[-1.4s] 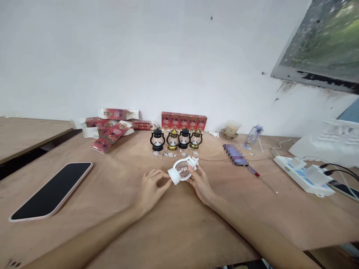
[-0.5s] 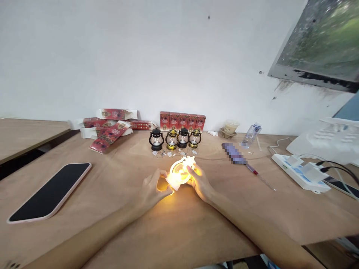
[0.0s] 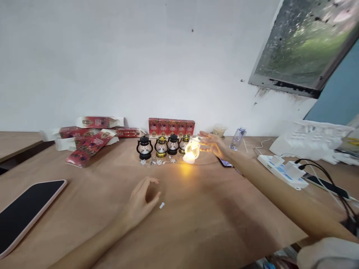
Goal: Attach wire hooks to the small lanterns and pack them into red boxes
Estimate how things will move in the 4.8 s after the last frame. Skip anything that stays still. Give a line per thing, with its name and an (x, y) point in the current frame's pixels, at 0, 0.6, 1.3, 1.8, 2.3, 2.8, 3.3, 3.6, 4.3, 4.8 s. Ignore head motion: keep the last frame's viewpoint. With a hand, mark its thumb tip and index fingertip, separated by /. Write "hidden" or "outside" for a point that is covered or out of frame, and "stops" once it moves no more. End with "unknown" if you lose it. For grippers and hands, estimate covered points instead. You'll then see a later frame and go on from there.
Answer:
white mini lantern: (192, 151) (219, 134) (209, 121) (212, 118) (209, 123) (209, 129) (195, 126) (201, 131) (177, 127) (200, 139)
left hand: (157, 192)/(157, 186) (153, 191)/(154, 193) (152, 192)/(153, 197) (154, 191)/(154, 197) (153, 192)/(154, 198) (153, 193)/(155, 198) (151, 194)/(154, 197) (154, 195)/(156, 198) (161, 208)/(158, 211) (160, 194)/(156, 195)
right hand: (200, 140)/(196, 134) (222, 115)/(221, 112) (214, 98)/(219, 98) (212, 89)/(220, 95) (211, 98)/(218, 100) (206, 106)/(212, 107) (200, 102)/(201, 101) (206, 111)/(211, 108) (194, 111)/(197, 109) (195, 119)/(200, 115)

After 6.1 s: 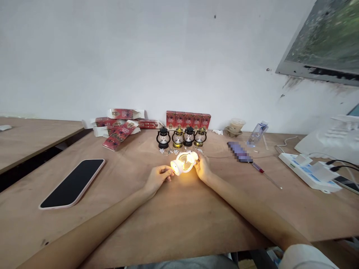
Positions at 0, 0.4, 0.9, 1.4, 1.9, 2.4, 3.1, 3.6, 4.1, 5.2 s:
left hand: (177, 171)/(173, 175) (178, 172)/(174, 176) (176, 170)/(174, 172) (176, 170)/(173, 172) (176, 172)/(174, 172) (173, 166)/(169, 169) (174, 166)/(171, 169) (174, 167)/(175, 167) (175, 170)/(173, 167) (171, 170)/(168, 169)
right hand: (196, 151)/(199, 155) (188, 156)/(191, 154) stops

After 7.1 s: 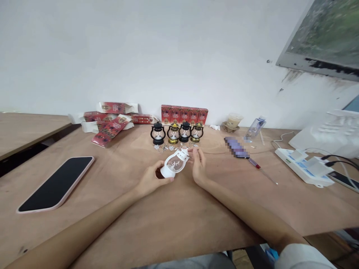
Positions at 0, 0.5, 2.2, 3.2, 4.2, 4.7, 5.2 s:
white mini lantern: (175, 163) (173, 158) (203, 155) stops
red cardboard lantern box: (111, 131) (111, 131) (110, 130) (170, 168) (166, 173) stops
left hand: (173, 179)/(171, 168) (174, 175)/(168, 164) (109, 136)/(96, 129) (153, 171)/(158, 152) (161, 183)/(161, 171) (167, 186)/(167, 178) (167, 188)/(165, 186)
right hand: (193, 150)/(188, 151) (191, 152)/(183, 151) (200, 183)/(199, 178) (180, 175)/(179, 168) (183, 188)/(179, 165) (178, 192)/(176, 174) (175, 196)/(179, 172)

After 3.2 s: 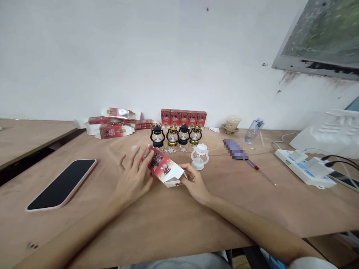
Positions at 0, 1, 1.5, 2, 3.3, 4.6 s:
left hand: (151, 172)/(156, 153) (159, 183)/(158, 172) (164, 186)/(164, 178) (165, 188)/(162, 186) (166, 187)/(169, 184) (166, 178)/(171, 172)
right hand: (177, 175)/(176, 169) (179, 187)/(176, 166) (174, 191)/(173, 174) (172, 195)/(176, 172) (185, 178)/(178, 174) (181, 176)/(187, 179)

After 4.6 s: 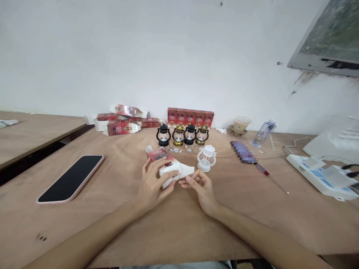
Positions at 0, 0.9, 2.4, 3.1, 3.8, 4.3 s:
red cardboard lantern box: (167, 165) (161, 173) (160, 179) (159, 179) (160, 179) (166, 182)
left hand: (171, 178)/(177, 173) (171, 183)/(173, 179) (169, 183)/(178, 178) (169, 187)/(180, 181) (169, 188)/(179, 182) (173, 197)/(178, 187)
right hand: (188, 177)/(193, 181) (184, 194)/(179, 180) (181, 189)/(186, 181) (181, 189)/(188, 185) (179, 191)/(186, 186) (181, 205)/(177, 178)

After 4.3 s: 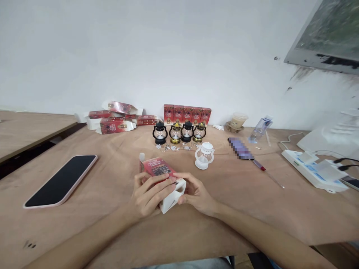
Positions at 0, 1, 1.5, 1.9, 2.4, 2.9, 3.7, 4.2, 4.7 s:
white mini lantern: (204, 155) (204, 155) (204, 155) (203, 156) (203, 156) (203, 156) (208, 149) (212, 144) (175, 152)
red cardboard lantern box: (163, 182) (169, 162) (161, 166) (159, 165) (162, 169) (165, 172) (171, 174) (177, 175) (177, 181)
left hand: (171, 196)/(176, 186) (166, 175)/(157, 152) (163, 173)/(152, 145) (164, 174)/(146, 150) (166, 180)/(146, 152) (167, 183)/(153, 152) (170, 186)/(151, 155) (173, 187)/(160, 169) (175, 189)/(160, 171)
right hand: (179, 205)/(174, 176) (175, 196)/(166, 186) (201, 158)/(216, 143) (199, 157)/(206, 146) (203, 154)/(209, 143) (204, 154)/(213, 140) unknown

